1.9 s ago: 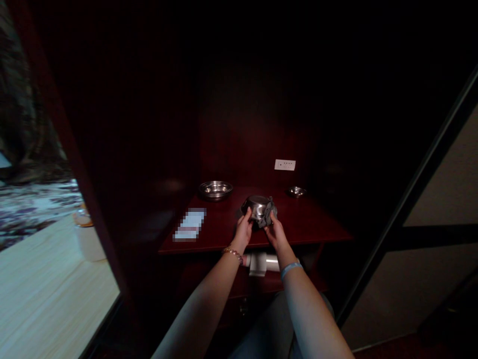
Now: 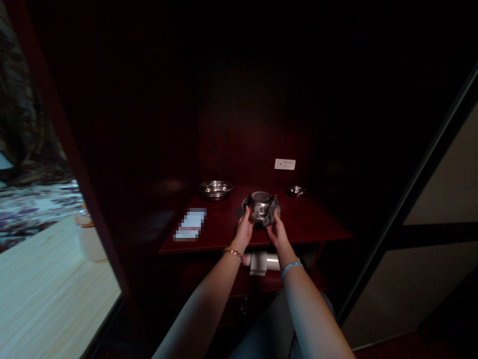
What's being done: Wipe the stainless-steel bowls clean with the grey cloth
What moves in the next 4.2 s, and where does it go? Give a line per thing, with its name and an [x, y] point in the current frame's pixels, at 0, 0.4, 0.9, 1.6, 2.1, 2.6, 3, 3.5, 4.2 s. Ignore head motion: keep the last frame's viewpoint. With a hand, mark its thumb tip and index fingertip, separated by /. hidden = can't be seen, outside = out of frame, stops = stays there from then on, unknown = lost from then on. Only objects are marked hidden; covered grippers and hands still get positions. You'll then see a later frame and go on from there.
left hand: [250, 207]/[254, 207] [260, 211]/[260, 209] [257, 210]/[259, 210] [254, 208]/[257, 208] [255, 209]/[258, 210] [253, 208]/[258, 209] stops

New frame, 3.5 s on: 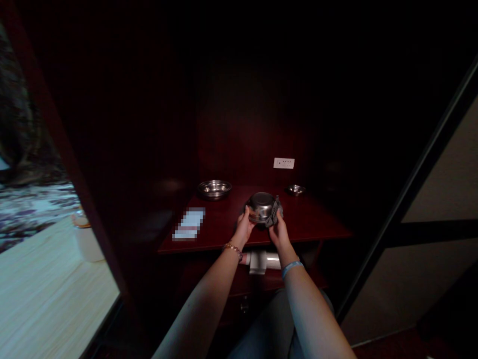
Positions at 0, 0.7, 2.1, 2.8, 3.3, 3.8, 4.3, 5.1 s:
left hand: [248, 206]/[254, 209] [250, 206]/[256, 206] [249, 207]/[251, 206] [258, 211]/[259, 209] [267, 216]/[266, 213] [257, 209]/[260, 213] [249, 207]/[252, 207] [251, 207]/[255, 210]

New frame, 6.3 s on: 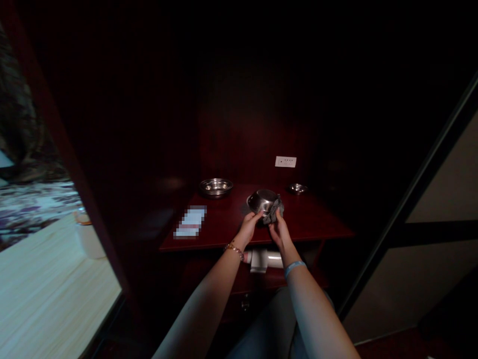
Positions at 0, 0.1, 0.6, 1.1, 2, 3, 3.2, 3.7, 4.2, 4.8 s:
left hand: [265, 211]/[265, 211] [260, 208]/[263, 211] [247, 205]/[252, 204] [263, 210]/[265, 210] [246, 204]/[251, 204] [245, 206]/[249, 204] [247, 205]/[251, 204] [257, 207]/[261, 210] [247, 205]/[251, 205] [264, 210]/[264, 211]

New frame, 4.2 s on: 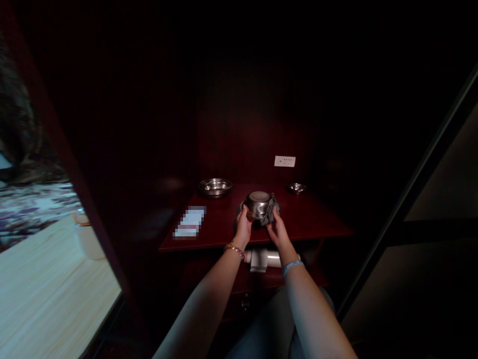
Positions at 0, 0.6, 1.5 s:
left hand: [246, 205]/[250, 205] [263, 210]/[263, 211] [246, 207]/[249, 206]

